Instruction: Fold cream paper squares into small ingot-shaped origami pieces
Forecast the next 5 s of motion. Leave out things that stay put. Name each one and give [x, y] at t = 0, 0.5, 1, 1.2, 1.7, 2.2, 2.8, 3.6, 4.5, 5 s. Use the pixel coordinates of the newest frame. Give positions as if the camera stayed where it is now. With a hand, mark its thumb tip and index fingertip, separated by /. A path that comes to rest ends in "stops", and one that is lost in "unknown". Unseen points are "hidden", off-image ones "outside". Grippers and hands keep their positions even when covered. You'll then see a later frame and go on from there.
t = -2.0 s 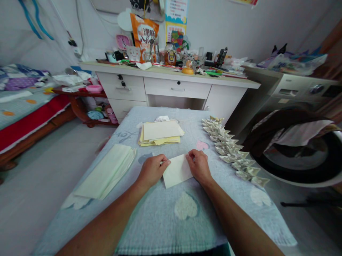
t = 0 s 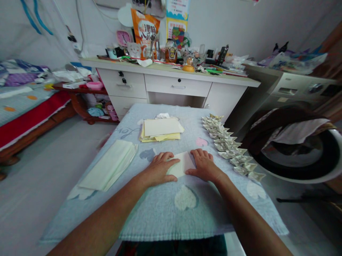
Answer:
cream paper sheet: [180, 165] [182, 164] [179, 166] [179, 166] [179, 159] [177, 152] [178, 154] [174, 150] [173, 155] [174, 155]
left hand: [175, 181]/[180, 161] [175, 181]/[180, 161] [175, 181]/[179, 158] [175, 181]/[177, 153] [175, 166]/[165, 140] [169, 154]/[168, 151] [173, 157]/[173, 151] [170, 155]/[169, 147] [168, 167]/[169, 166] [167, 163]/[168, 163]
right hand: [187, 173]/[190, 155] [200, 164]/[195, 151] [183, 158]/[187, 152] [184, 157]/[186, 153] [186, 152]/[187, 152] [188, 150]/[190, 151] [186, 149]/[186, 152] [180, 169]/[174, 166] [178, 167]/[179, 168] [179, 163]/[182, 165]

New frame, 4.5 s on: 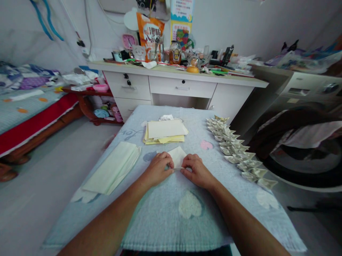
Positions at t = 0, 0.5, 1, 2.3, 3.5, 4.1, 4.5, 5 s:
cream paper sheet: [177, 158] [178, 158] [178, 157] [180, 158] [183, 152] [179, 165] [179, 169] [177, 173]
left hand: [172, 171]/[173, 170] [171, 166]/[172, 167] [170, 165]/[172, 166] [171, 166]/[173, 166] [175, 155]/[174, 154] [174, 158]/[174, 155] [175, 162]/[176, 157] [174, 165]/[175, 160]
right hand: [182, 171]/[183, 172] [184, 166]/[187, 169] [185, 165]/[188, 168] [185, 169]/[191, 151] [187, 156]/[188, 153] [189, 156]/[188, 152] [188, 159]/[187, 157] [185, 168]/[178, 165]

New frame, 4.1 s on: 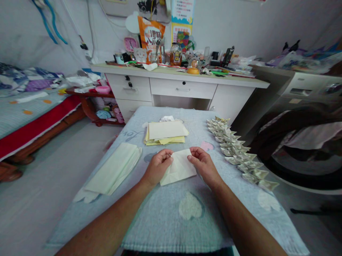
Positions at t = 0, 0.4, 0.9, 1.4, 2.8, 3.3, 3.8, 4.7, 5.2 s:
cream paper sheet: [179, 166] [179, 170] [177, 173] [177, 174] [178, 174] [180, 173] [181, 173] [173, 174] [173, 174]
left hand: [174, 159]/[174, 156] [175, 163]/[177, 158] [174, 166]/[175, 161] [175, 165]/[179, 161] [176, 166]/[178, 164] [176, 166]/[178, 164] [175, 166]/[179, 157] [169, 167]/[172, 163] [127, 167]/[120, 157]
right hand: [189, 157]/[188, 153] [188, 160]/[187, 158] [185, 169]/[179, 166] [184, 170]/[179, 171] [185, 175]/[180, 175] [199, 186]/[189, 178] [191, 168]/[187, 171] [181, 173]/[177, 166] [181, 173]/[177, 166]

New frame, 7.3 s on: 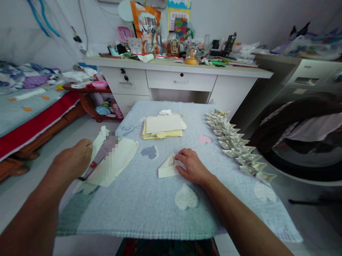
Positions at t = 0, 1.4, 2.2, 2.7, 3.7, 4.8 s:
right hand: [178, 168]/[174, 160] [178, 168]/[174, 160] [179, 167]/[174, 160] [181, 165]/[176, 160] [177, 179]/[177, 163] [180, 171]/[178, 171]

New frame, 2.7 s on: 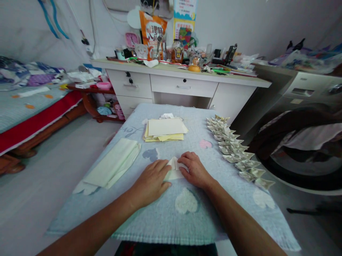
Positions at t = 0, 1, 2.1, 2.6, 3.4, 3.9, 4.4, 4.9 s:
left hand: [168, 182]/[172, 169] [172, 178]/[173, 172] [172, 173]/[176, 174] [171, 170]/[170, 173] [174, 173]/[174, 174] [174, 171]/[174, 173] [173, 169]/[169, 170] [167, 169]/[165, 167]
right hand: [181, 169]/[177, 163] [178, 182]/[177, 166] [180, 174]/[178, 174] [183, 171]/[184, 172] [182, 174]/[181, 171] [180, 172]/[180, 173] [182, 170]/[185, 171] [186, 170]/[191, 171]

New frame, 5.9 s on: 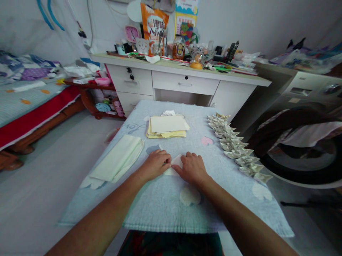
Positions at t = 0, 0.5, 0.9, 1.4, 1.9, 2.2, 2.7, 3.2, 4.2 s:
cream paper sheet: [176, 165] [179, 166] [179, 165] [178, 162] [186, 156] [195, 150] [182, 159] [182, 162] [181, 160]
right hand: [173, 165]/[182, 163] [195, 167]/[200, 161] [191, 163]/[192, 161] [186, 160]/[189, 160] [184, 159]/[182, 153] [193, 152]/[192, 149] [191, 161]/[187, 159] [193, 169]/[188, 166] [189, 167]/[187, 168]

